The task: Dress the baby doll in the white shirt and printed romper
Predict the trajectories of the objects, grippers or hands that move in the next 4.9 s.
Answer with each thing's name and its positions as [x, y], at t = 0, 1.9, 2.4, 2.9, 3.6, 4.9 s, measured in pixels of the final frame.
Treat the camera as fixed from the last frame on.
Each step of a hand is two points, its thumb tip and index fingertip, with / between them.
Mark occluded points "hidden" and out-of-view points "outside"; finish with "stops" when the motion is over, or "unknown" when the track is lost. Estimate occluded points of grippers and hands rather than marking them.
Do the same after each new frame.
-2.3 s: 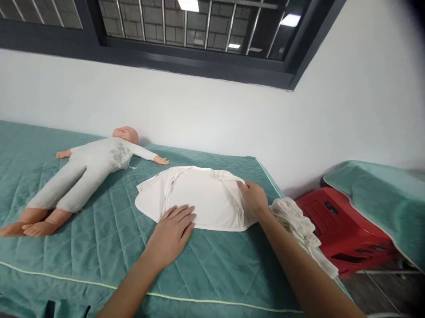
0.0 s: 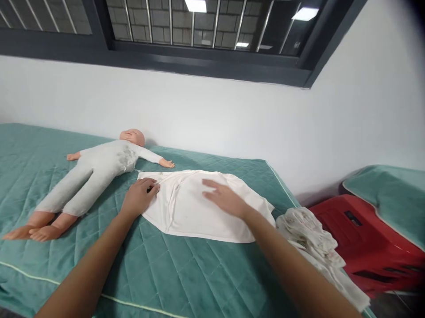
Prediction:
baby doll: [101, 164] [137, 157] [211, 191] [216, 189] [214, 195] [227, 199]
white baby shirt: [206, 207] [139, 194] [139, 194] [165, 209] [179, 209] [191, 209]
left hand: [158, 186]/[157, 186] [108, 147]/[125, 155] [199, 190]/[201, 181] [187, 177]/[192, 188] [176, 181]/[178, 182] [180, 180]/[180, 185]
right hand: [206, 191]/[203, 180] [143, 122]/[155, 128] unknown

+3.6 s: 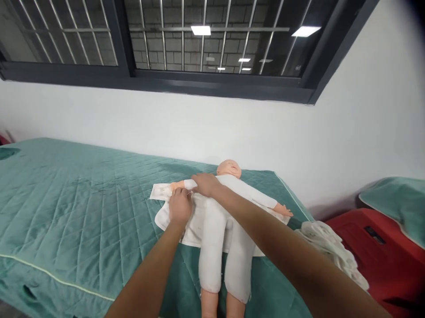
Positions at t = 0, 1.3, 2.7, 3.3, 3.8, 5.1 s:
baby doll: [226, 208] [241, 212] [222, 207] [221, 210] [222, 215] [215, 210]
white baby shirt: [194, 221] [205, 221] [194, 215] [207, 189] [211, 204] [259, 230]
left hand: [189, 193]/[190, 194] [193, 192]/[193, 197] [205, 176]/[203, 182] [229, 199]/[225, 196] [196, 229]/[200, 218] [266, 203]/[266, 200]
right hand: [193, 189]/[193, 182] [206, 184]/[207, 180] [242, 193]/[244, 184] [238, 196]/[240, 185] [237, 196]/[238, 186] [288, 197]/[283, 195]

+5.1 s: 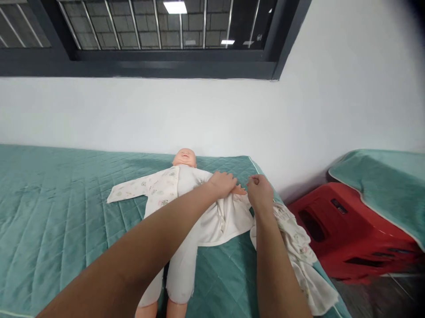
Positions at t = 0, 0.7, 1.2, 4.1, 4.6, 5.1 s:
baby doll: [181, 201] [175, 207] [174, 208] [176, 212] stops
white baby shirt: [216, 216] [212, 217] [211, 218] [172, 197] [176, 196] [174, 193]
left hand: [231, 188]/[233, 185] [218, 178]/[220, 176] [218, 180]/[220, 178] [190, 176]/[200, 165] [177, 164]/[183, 161] [183, 184]/[190, 177]
right hand: [252, 179]/[248, 177] [224, 190]/[229, 191] [226, 192]/[228, 193] [190, 204]/[182, 192] [191, 201]/[183, 192] [195, 187]/[200, 174]

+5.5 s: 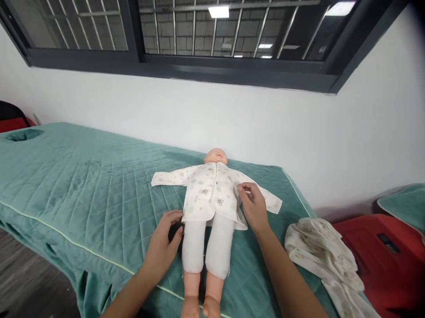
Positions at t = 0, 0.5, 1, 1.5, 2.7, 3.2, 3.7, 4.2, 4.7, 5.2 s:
white baby shirt: [212, 193] [213, 192] [213, 195] [214, 193] [222, 187] [222, 189] [220, 186] [218, 184] [219, 186] [215, 185]
left hand: [180, 227]/[184, 216] [187, 220]/[188, 212] [180, 224]/[182, 223] [180, 197]/[190, 194] [169, 163]/[177, 160] unknown
right hand: [240, 187]/[238, 187] [239, 231]/[239, 225] [250, 234]/[243, 224] unknown

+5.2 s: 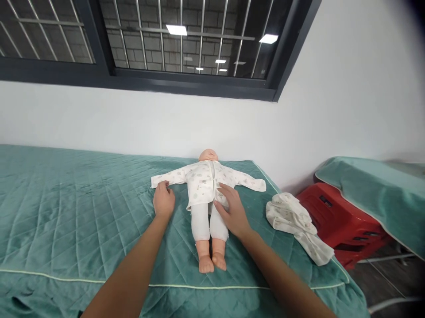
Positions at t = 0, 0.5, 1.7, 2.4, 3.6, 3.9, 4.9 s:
white baby shirt: [209, 181] [200, 180] [214, 180] [191, 204] stops
printed romper pants: [296, 223] [296, 223] [296, 223] hidden hidden outside outside
left hand: [168, 189]/[169, 182] [168, 189]/[169, 182] [169, 189]/[170, 185] [168, 202]/[172, 198] [217, 209]/[207, 184] [190, 199]/[178, 178] [243, 189]/[219, 207]
right hand: [216, 201]/[216, 190] [213, 199]/[203, 186] [235, 198]/[236, 194] unknown

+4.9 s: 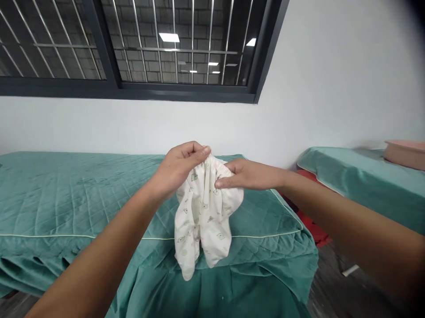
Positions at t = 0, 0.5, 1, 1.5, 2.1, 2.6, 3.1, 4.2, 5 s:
printed romper pants: [206, 208] [209, 204] [208, 210] [205, 211] [204, 211] [203, 225] [204, 228] [210, 200] [207, 189]
left hand: [210, 146]/[203, 160] [206, 158]/[210, 164] [214, 187]/[217, 178] [220, 203]/[224, 191] [211, 190]/[217, 187] [214, 202]/[214, 205] unknown
right hand: [220, 185]/[218, 186] [223, 183]/[218, 183] [219, 163]/[212, 171] [210, 167]/[207, 170] [215, 174]/[207, 175] [220, 213]/[215, 213] [220, 212]/[218, 211] [225, 179]/[222, 179] [213, 178]/[214, 170]

